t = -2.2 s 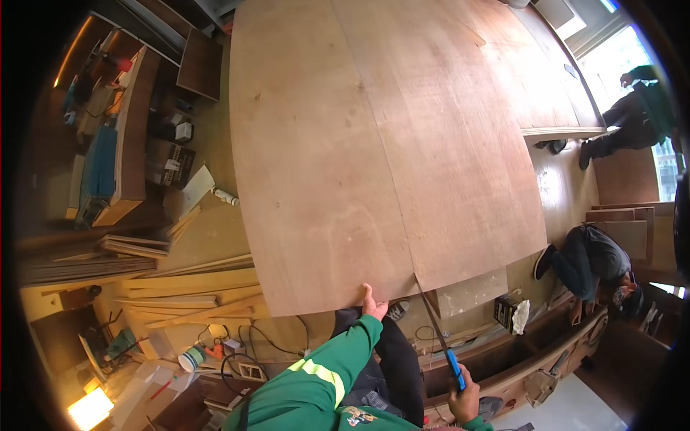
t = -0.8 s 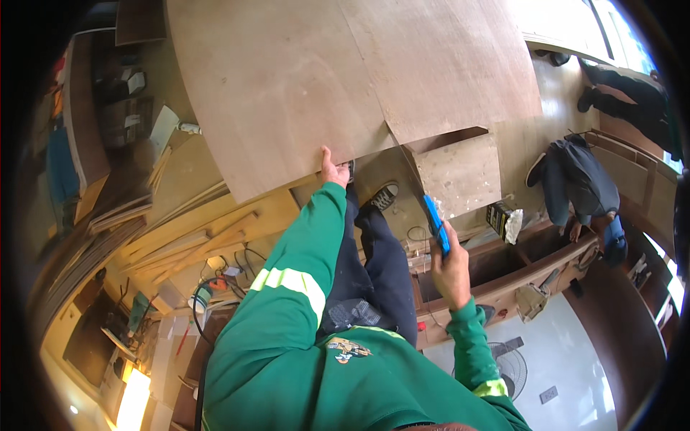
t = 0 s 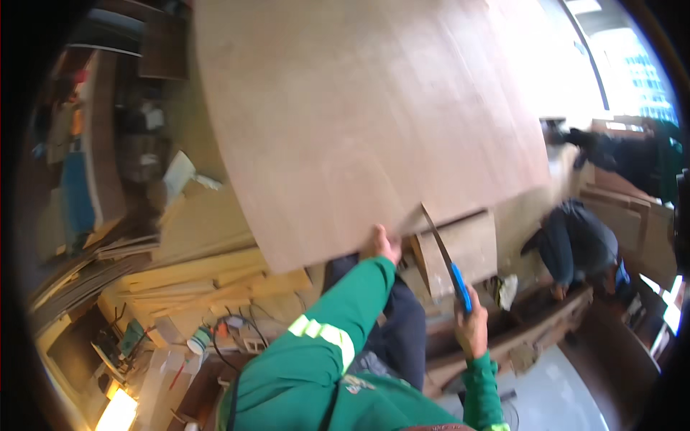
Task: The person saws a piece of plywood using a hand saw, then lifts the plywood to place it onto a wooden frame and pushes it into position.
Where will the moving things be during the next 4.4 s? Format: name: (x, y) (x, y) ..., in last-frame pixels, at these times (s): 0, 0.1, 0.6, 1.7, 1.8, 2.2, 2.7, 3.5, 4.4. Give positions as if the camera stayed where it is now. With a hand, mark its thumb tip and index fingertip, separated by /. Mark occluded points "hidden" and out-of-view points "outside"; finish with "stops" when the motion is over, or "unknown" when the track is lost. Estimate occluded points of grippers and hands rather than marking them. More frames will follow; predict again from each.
hand saw with blue handle: (448, 262) (450, 263) (460, 282) (457, 280) (437, 243) (458, 284) (459, 279) (445, 248) (438, 234)
left hand: (375, 227)/(382, 227) (388, 226)/(393, 228) (418, 147)/(404, 119) unknown
right hand: (461, 303)/(466, 286) (462, 304)/(467, 286) (476, 324)/(481, 301) (471, 317)/(474, 293) (454, 280)/(457, 262) (470, 318)/(475, 293) (470, 312)/(475, 289) (457, 280)/(461, 263) (454, 271)/(456, 256)

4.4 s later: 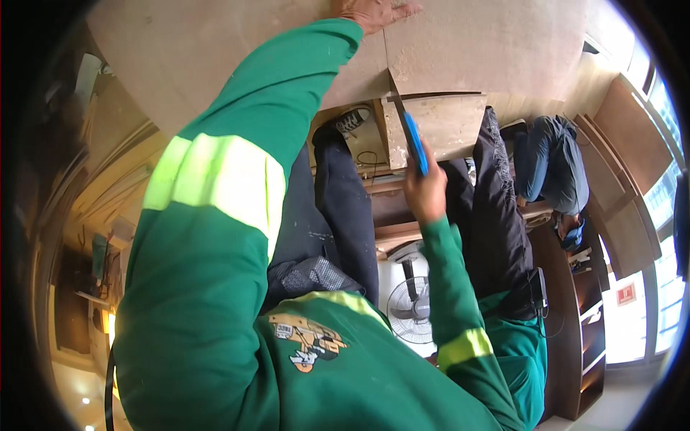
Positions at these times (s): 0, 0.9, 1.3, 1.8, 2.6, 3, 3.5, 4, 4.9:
hand saw with blue handle: (405, 116) (431, 203) (432, 176) (420, 156) (417, 162) (427, 211) (421, 212) (410, 181) (399, 140)
right hand: (418, 171)/(424, 151) (443, 254)/(451, 229) (442, 228)/(450, 204) (433, 208)/(440, 187) (425, 210)/(434, 187) (432, 258)/(444, 231) (425, 264)/(440, 236) (412, 239)/(429, 207) (400, 205)/(415, 172)

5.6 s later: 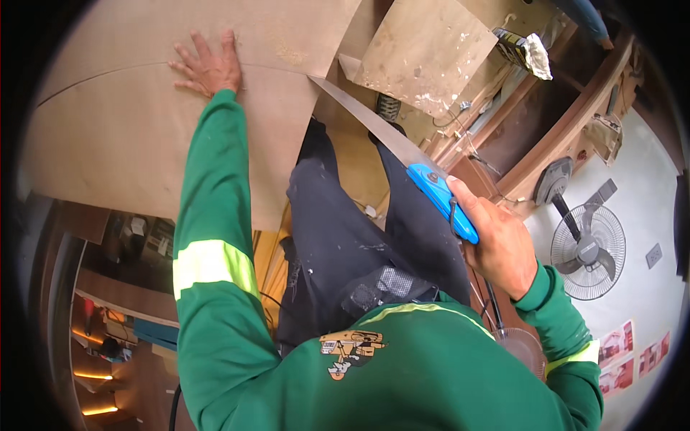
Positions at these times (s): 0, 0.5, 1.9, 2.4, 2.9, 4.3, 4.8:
hand saw with blue handle: (405, 156) (392, 140) (395, 150) (396, 147) (408, 142) (499, 46) (590, 16)
left hand: (234, 31)/(193, 30) (237, 28)/(196, 25) (233, 31)/(197, 26) (236, 31)/(199, 26) (240, 28)/(201, 24) (232, 42)/(197, 39) (245, 41)/(210, 34)
right hand: (466, 216)/(446, 170) (455, 205)/(438, 158) (448, 198)/(435, 157) (454, 199)/(439, 158) (466, 203)/(458, 164) (465, 112)/(487, 80) (550, 122)/(585, 78)

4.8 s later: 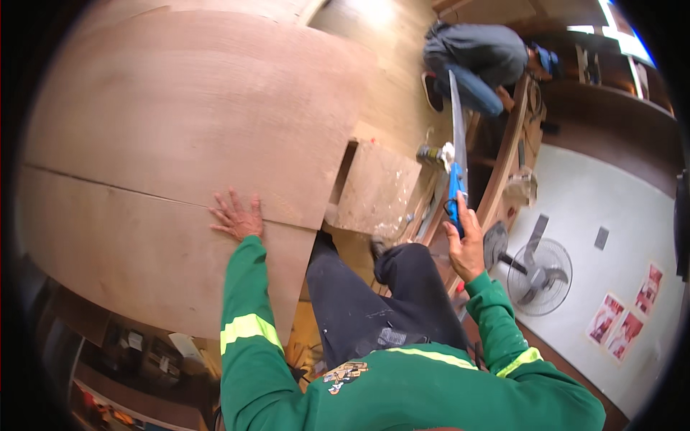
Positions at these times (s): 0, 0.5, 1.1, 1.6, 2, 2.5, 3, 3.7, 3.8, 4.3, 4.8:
hand saw with blue handle: (458, 156) (504, 49) outside outside outside outside outside hidden hidden hidden hidden
wide plywood panel: (189, 102) (189, 102) (189, 102) (189, 102) (213, 90) (254, 74) (256, 76) (264, 33) (264, 28) (283, 18) (291, 26)
left hand: (256, 198)/(229, 188) (264, 197)/(236, 181) (247, 199)/(214, 204) (228, 212)/(208, 230) (213, 229)/(203, 249) (211, 227)/(201, 248) (211, 226)/(200, 247) (214, 222)/(202, 243) (215, 225)/(203, 247) (215, 232)/(204, 253) (219, 228)/(203, 255)
right hand: (449, 225)/(461, 193) (501, 161)/(514, 114) (331, 1)/outside (317, 13)/(327, 3) (331, 7)/(345, 14) (402, 3)/(411, 12) (403, 17)/(409, 27) outside outside outside (371, 8)/(367, 10)

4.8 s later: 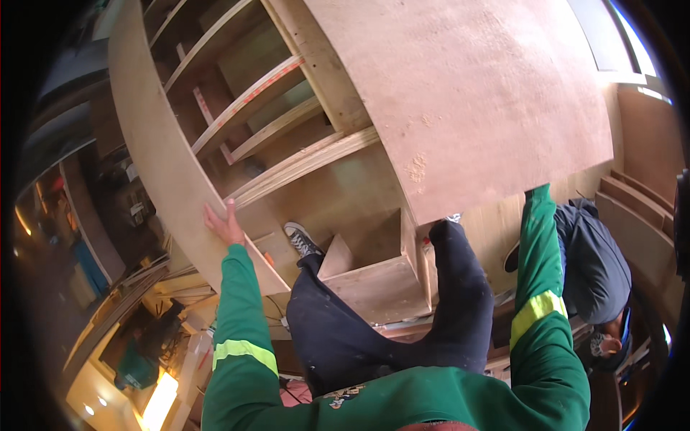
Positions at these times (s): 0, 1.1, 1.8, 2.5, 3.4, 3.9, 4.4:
hand saw with blue handle: hidden hidden (544, 211) (525, 213) (535, 243) (550, 164) (504, 29)
left hand: (230, 203)/(204, 206) (237, 200)/(215, 204) (240, 198)/(216, 203) (240, 197)/(216, 202) (234, 202)/(209, 207) (254, 191)/(223, 199) (255, 189)/(222, 198)
right hand: (552, 144)/(548, 139) (552, 151)/(553, 145) (550, 204)/(553, 197) (518, 227)/(523, 232) (519, 287)/(523, 276) (527, 238)/(542, 213) (360, 195)/(360, 173)

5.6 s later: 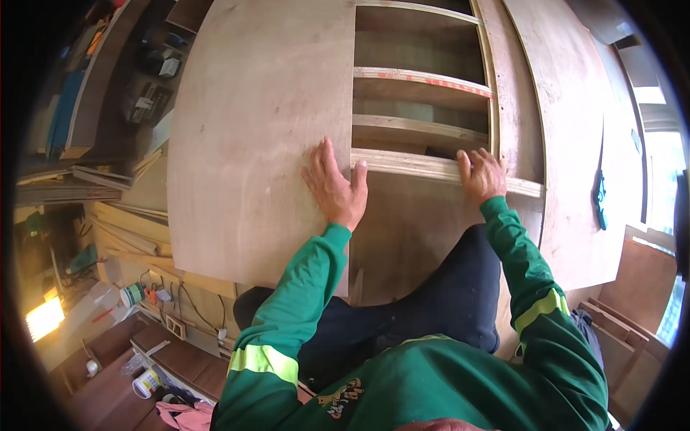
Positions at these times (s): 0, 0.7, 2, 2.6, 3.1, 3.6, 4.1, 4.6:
narrow plywood panel: (270, 97) (270, 97) (270, 97) (224, 101) (221, 125) (236, 92) (268, 127) (273, 182)
left hand: (362, 162)/(326, 140) (358, 139)/(327, 125) (336, 139)/(317, 124) (333, 144)/(315, 133) (197, 250)/(209, 252) (223, 218)/(227, 211) (244, 238)/(251, 230) (242, 261)/(244, 251)
right hand: (461, 154)/(467, 160) (457, 132)/(467, 135) (394, 195)/(405, 176) (330, 200)/(332, 191) (326, 199)/(339, 189) (357, 191)/(368, 185) (384, 224)/(389, 215) (400, 229)/(402, 221)

